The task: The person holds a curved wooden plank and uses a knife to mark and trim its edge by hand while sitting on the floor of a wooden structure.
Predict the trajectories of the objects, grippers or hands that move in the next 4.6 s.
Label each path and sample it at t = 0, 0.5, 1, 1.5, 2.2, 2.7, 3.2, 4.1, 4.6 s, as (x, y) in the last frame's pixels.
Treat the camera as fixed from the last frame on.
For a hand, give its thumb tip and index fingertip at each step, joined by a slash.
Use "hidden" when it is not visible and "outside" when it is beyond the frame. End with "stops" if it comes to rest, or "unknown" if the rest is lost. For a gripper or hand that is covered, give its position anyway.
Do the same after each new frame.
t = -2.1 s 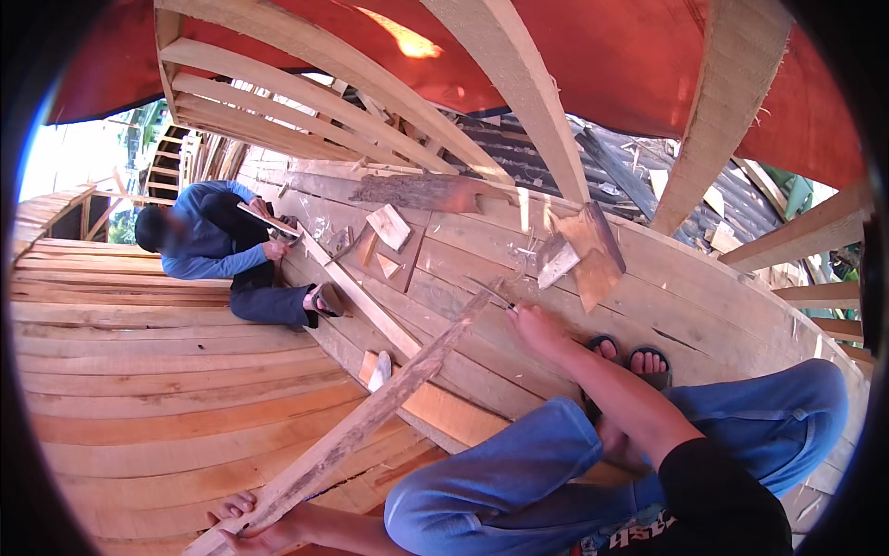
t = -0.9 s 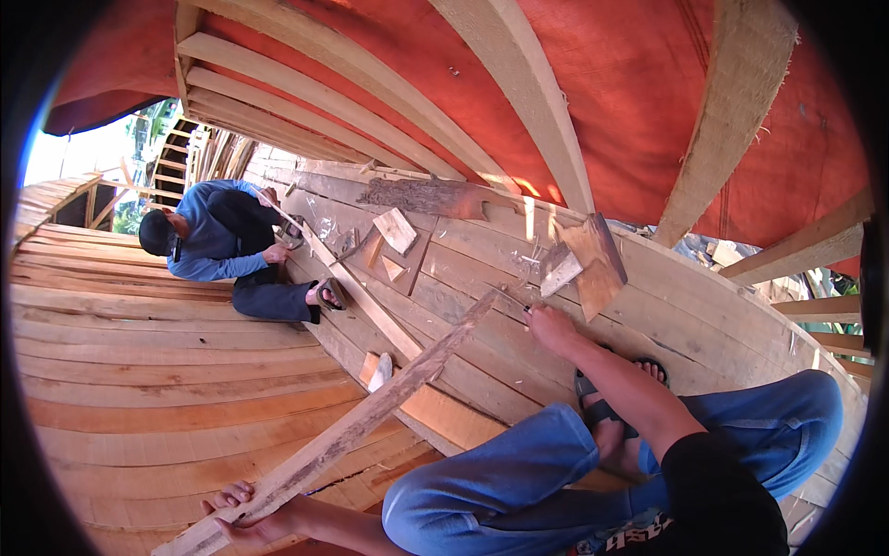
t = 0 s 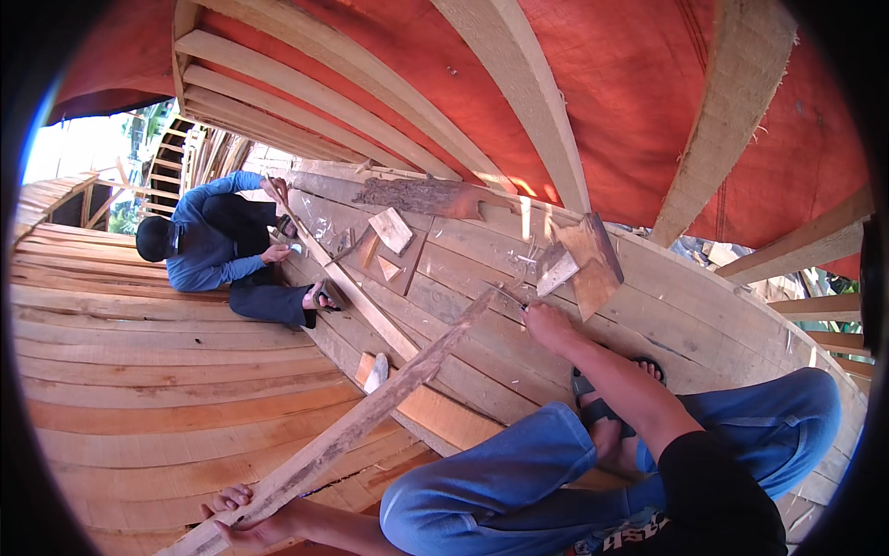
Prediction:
knife with curved blade: (520, 303) (504, 310) (493, 309) (506, 303) (511, 298) (514, 302) (517, 298) (509, 310) (500, 316)
right hand: (516, 316)/(528, 317) (509, 324)/(517, 323) (510, 318)/(516, 316) (515, 316)/(518, 320) (518, 311)/(521, 312) (525, 314)/(526, 314) (527, 311)/(530, 313) (524, 324)/(525, 327) (505, 330)/(519, 319)

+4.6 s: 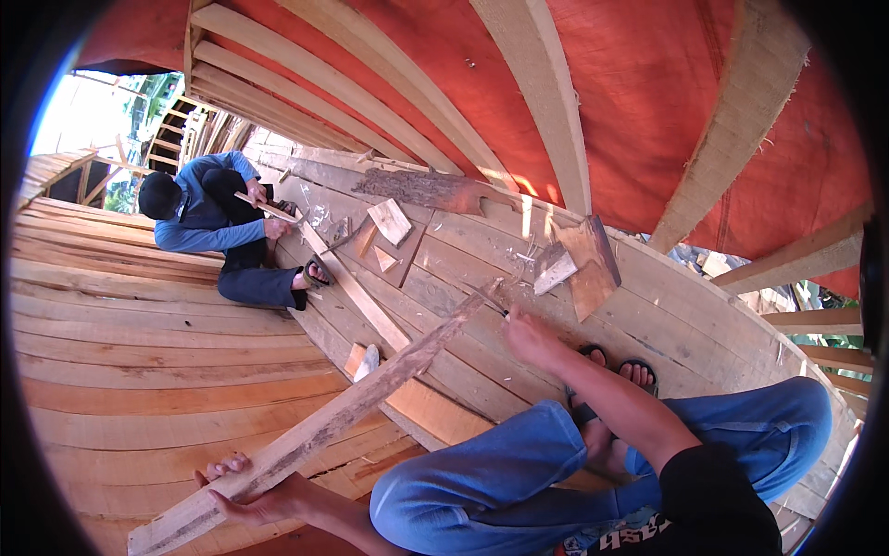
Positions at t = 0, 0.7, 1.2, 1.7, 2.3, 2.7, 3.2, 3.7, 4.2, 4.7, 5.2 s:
knife with curved blade: (501, 310) (501, 329) (487, 331) (495, 327) (498, 327) (504, 323) (510, 319) (509, 318) (502, 324) (490, 325) (497, 318)
left hand: (206, 496)/(198, 469) (217, 481)/(221, 466) (218, 486)/(220, 469) (221, 484)/(222, 467) (219, 481)/(221, 465) (218, 477)/(224, 464) stops
right hand: (506, 324)/(520, 314) (505, 342)/(513, 340) (500, 343)/(511, 341) (503, 340)/(514, 338) (509, 337)/(519, 335) (506, 332)/(517, 332) (511, 331)/(521, 330) (508, 329)/(519, 328) stops

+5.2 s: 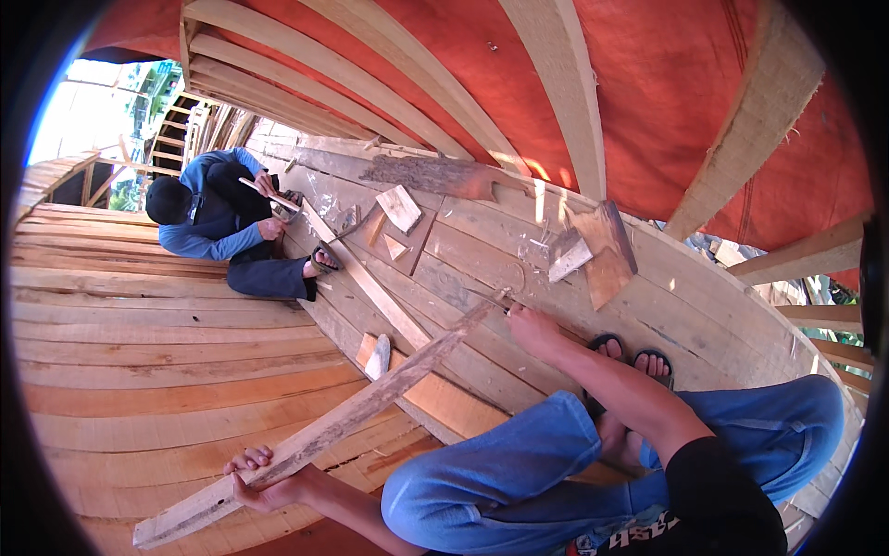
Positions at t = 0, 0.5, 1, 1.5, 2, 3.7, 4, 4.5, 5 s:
curved tapered wooden plank: (336, 423) (332, 425) (330, 425) (331, 429) (330, 435) (335, 444) stops
knife with curved blade: (506, 309) (513, 305) (524, 303) (522, 304) (486, 328) (480, 336) (487, 332) (462, 345) (464, 339)
left hand: (228, 479)/(232, 466) (227, 483)/(232, 469) (228, 479)/(233, 466) (227, 482)/(231, 469) (239, 497)/(226, 472) (265, 523)/(239, 493) stops
right hand: (512, 320)/(523, 316) (516, 317)/(527, 315) (526, 315)/(537, 310) (526, 316)/(533, 313) (496, 338)/(509, 336) (487, 351)/(499, 357) (487, 351)/(499, 356) (481, 353)/(495, 359) (483, 343)/(496, 352)

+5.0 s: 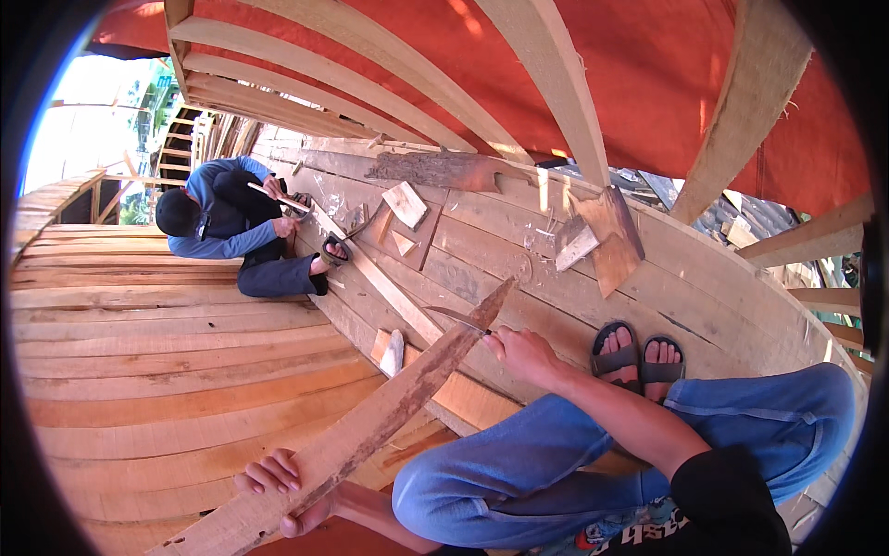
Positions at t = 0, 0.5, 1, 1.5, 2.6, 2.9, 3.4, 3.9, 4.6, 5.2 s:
curved tapered wooden plank: (353, 438) (353, 438) (354, 436) hidden (353, 435) (355, 434) (356, 433) (352, 434) (338, 448) (344, 444)
knife with curved blade: (478, 328) (480, 324) (500, 312) (512, 306) (516, 303) (512, 303) (514, 300) (498, 307) (519, 297) (516, 298)
right hand: (496, 331)/(510, 340) (493, 333)/(508, 342) (506, 321)/(519, 329) (510, 321)/(522, 329) (519, 313)/(533, 327) (519, 312)/(534, 324) (521, 310)/(533, 323) (504, 314)/(514, 320) (522, 305)/(536, 317) (520, 306)/(534, 319)

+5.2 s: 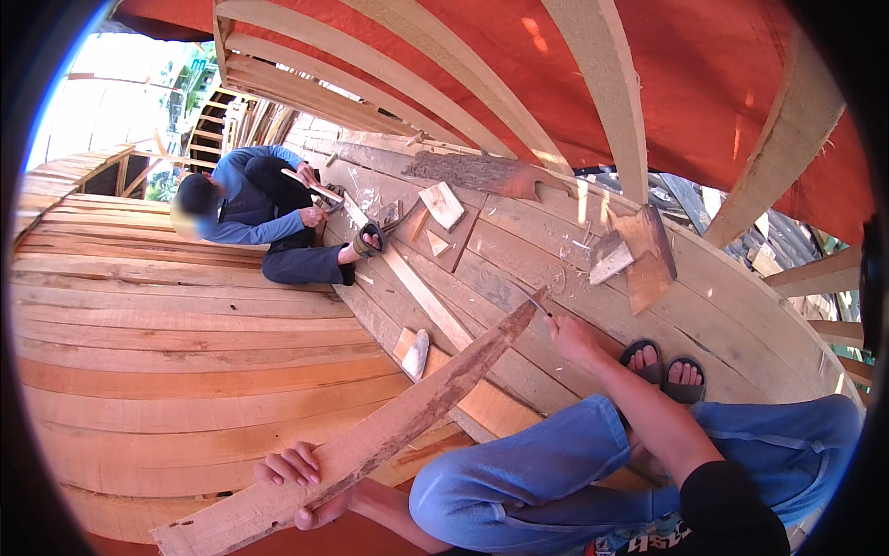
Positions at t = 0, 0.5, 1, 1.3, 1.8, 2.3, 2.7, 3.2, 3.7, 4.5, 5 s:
curved tapered wooden plank: (367, 442) (375, 432) (377, 432) (376, 434) (379, 428) (387, 425) (389, 423) (382, 425) (355, 444) (340, 462) (344, 457)
right hand: (547, 318)/(559, 332) (555, 314)/(568, 327) (549, 309)/(562, 327) (548, 316)/(561, 327) (548, 320)/(560, 333) (540, 327)/(552, 335) (551, 320)/(561, 336) (551, 313)/(563, 328) (553, 324)/(568, 314) (549, 342)/(559, 336) (553, 333)/(564, 329)

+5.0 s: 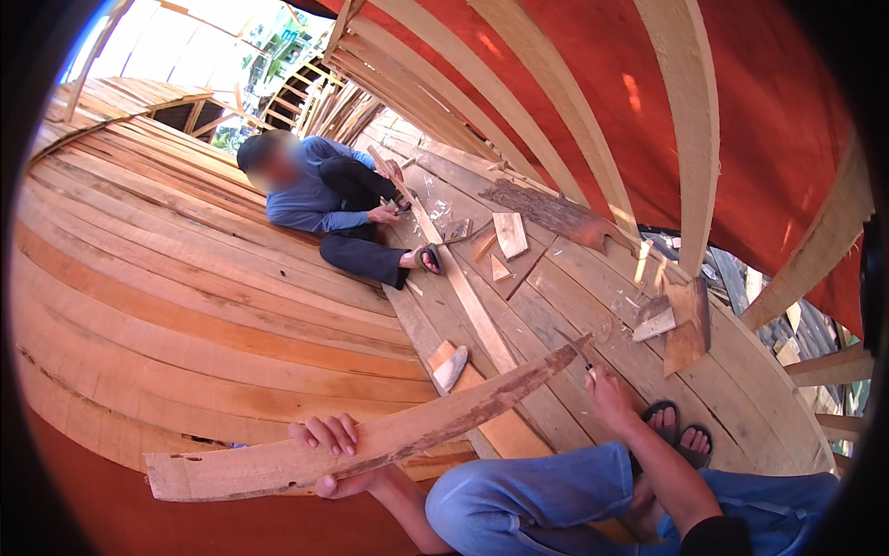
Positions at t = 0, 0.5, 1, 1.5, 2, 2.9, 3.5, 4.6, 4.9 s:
curved tapered wooden plank: (383, 441) (383, 439) (385, 439) (388, 434) (410, 427) (402, 431) (408, 428) stops
knife with curved blade: (585, 361) (567, 369) (574, 368) (570, 370) (568, 372) (566, 371) (562, 366) (546, 374) (562, 368)
right hand: (589, 378)/(599, 377) (578, 383)/(586, 377) (582, 385)/(585, 377) (578, 389)/(582, 379) (576, 387)/(583, 388) (578, 382)/(590, 383) (575, 378)/(587, 378) (565, 386)/(578, 385) (577, 381)/(587, 382)

